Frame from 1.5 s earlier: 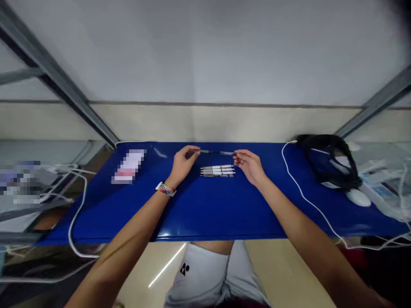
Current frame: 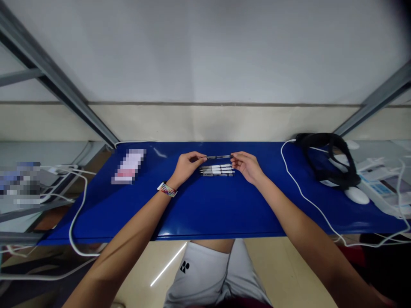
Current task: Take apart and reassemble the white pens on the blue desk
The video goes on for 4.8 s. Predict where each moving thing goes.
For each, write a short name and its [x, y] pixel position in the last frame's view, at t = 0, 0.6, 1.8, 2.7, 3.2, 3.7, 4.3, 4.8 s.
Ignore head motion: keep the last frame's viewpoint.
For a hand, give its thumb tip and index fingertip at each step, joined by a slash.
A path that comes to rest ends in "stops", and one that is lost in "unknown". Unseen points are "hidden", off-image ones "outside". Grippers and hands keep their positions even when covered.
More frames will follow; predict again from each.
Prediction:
right hand: [233, 155]/[234, 155] [234, 152]/[235, 157] [234, 152]/[236, 156] [238, 153]/[231, 148] [239, 153]/[234, 149] [240, 154]/[236, 150] stops

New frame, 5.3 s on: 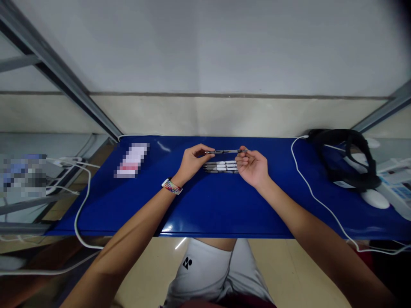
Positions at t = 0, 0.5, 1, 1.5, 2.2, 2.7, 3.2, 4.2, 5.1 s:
clear pen with gray grip: [226, 151] [226, 150] [226, 151] [226, 149] [224, 149] [224, 150] [223, 154] [223, 160] [220, 161]
left hand: [215, 155]/[214, 152] [214, 154]/[213, 151] [216, 156]/[215, 152] [214, 154]/[213, 151] [213, 153]/[212, 150] [212, 152]/[212, 149] [211, 154]/[213, 154] [212, 156]/[214, 156] [207, 148]/[213, 154]
right hand: [247, 152]/[244, 147] [246, 154]/[243, 143] [248, 150]/[245, 146] [243, 152]/[242, 143] [243, 150]/[242, 145] [240, 148]/[238, 145] [235, 154]/[233, 150] [235, 157]/[229, 154] [235, 155]/[229, 155]

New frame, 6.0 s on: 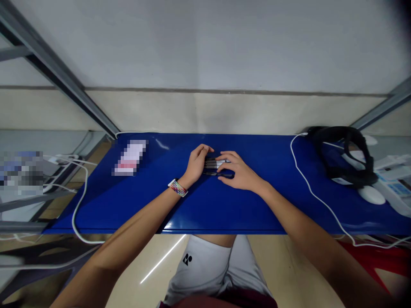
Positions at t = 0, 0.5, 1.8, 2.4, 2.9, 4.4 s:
clear pen with gray grip: [219, 174] [222, 158] [224, 149] [223, 148] [222, 147] [225, 144]
left hand: [208, 146]/[213, 153] [220, 155]/[221, 156] [213, 149]/[212, 150] [212, 149]/[210, 148] [206, 143]/[204, 154] [204, 144]/[203, 141]
right hand: [220, 177]/[219, 175] [227, 160]/[226, 161] [237, 148]/[237, 146] [239, 147]/[238, 146] [240, 147]/[240, 145] [251, 143]/[250, 143]

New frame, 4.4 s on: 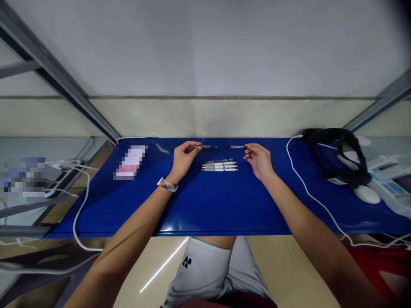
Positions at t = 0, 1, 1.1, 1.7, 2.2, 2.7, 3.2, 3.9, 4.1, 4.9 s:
left hand: [202, 147]/[201, 145] [209, 151]/[208, 155] [207, 148]/[206, 158] [209, 154]/[210, 148] [210, 157]/[210, 146] [208, 151]/[210, 154] [209, 154]/[210, 155] [211, 153]/[209, 150] stops
right hand: [248, 146]/[247, 146] [236, 151]/[236, 150] [236, 151]/[235, 150] [236, 150]/[236, 150] [236, 150]/[235, 151] [235, 151]/[235, 151] [235, 151]/[235, 151] [242, 149]/[233, 144] [241, 151]/[235, 144] [243, 148]/[239, 145]

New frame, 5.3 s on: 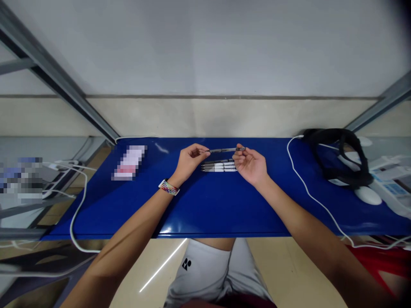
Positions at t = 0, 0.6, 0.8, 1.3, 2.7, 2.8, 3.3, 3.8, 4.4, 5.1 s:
clear pen with gray grip: [223, 150] [224, 150] [224, 150] [224, 150] [224, 150] [225, 151] [225, 151] [224, 151] [221, 150] [219, 158]
right hand: [244, 150]/[240, 147] [245, 149]/[240, 146] [245, 147]/[239, 146] [245, 148]/[240, 146] [245, 149]/[242, 146] [245, 151]/[242, 146] [246, 150]/[243, 147] [246, 151]/[243, 148] [236, 149]/[235, 147] [233, 158]/[228, 158]

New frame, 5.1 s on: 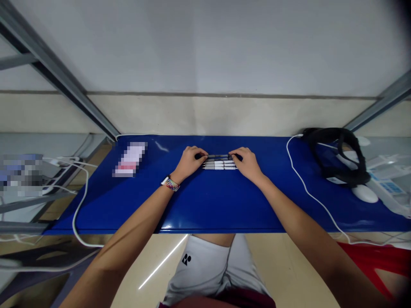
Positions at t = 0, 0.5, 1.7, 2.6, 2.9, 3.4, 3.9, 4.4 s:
left hand: [207, 157]/[209, 157] [205, 156]/[209, 158] [203, 145]/[210, 147] [205, 149]/[212, 152] [206, 148]/[213, 151] [205, 146]/[211, 150] [204, 147]/[213, 150] [197, 150]/[199, 148]
right hand: [233, 156]/[227, 156] [236, 156]/[228, 156] [231, 155]/[228, 149] [230, 159]/[224, 157] [229, 159]/[224, 158] [229, 161]/[223, 161] [229, 161]/[223, 161] [250, 151]/[245, 146]

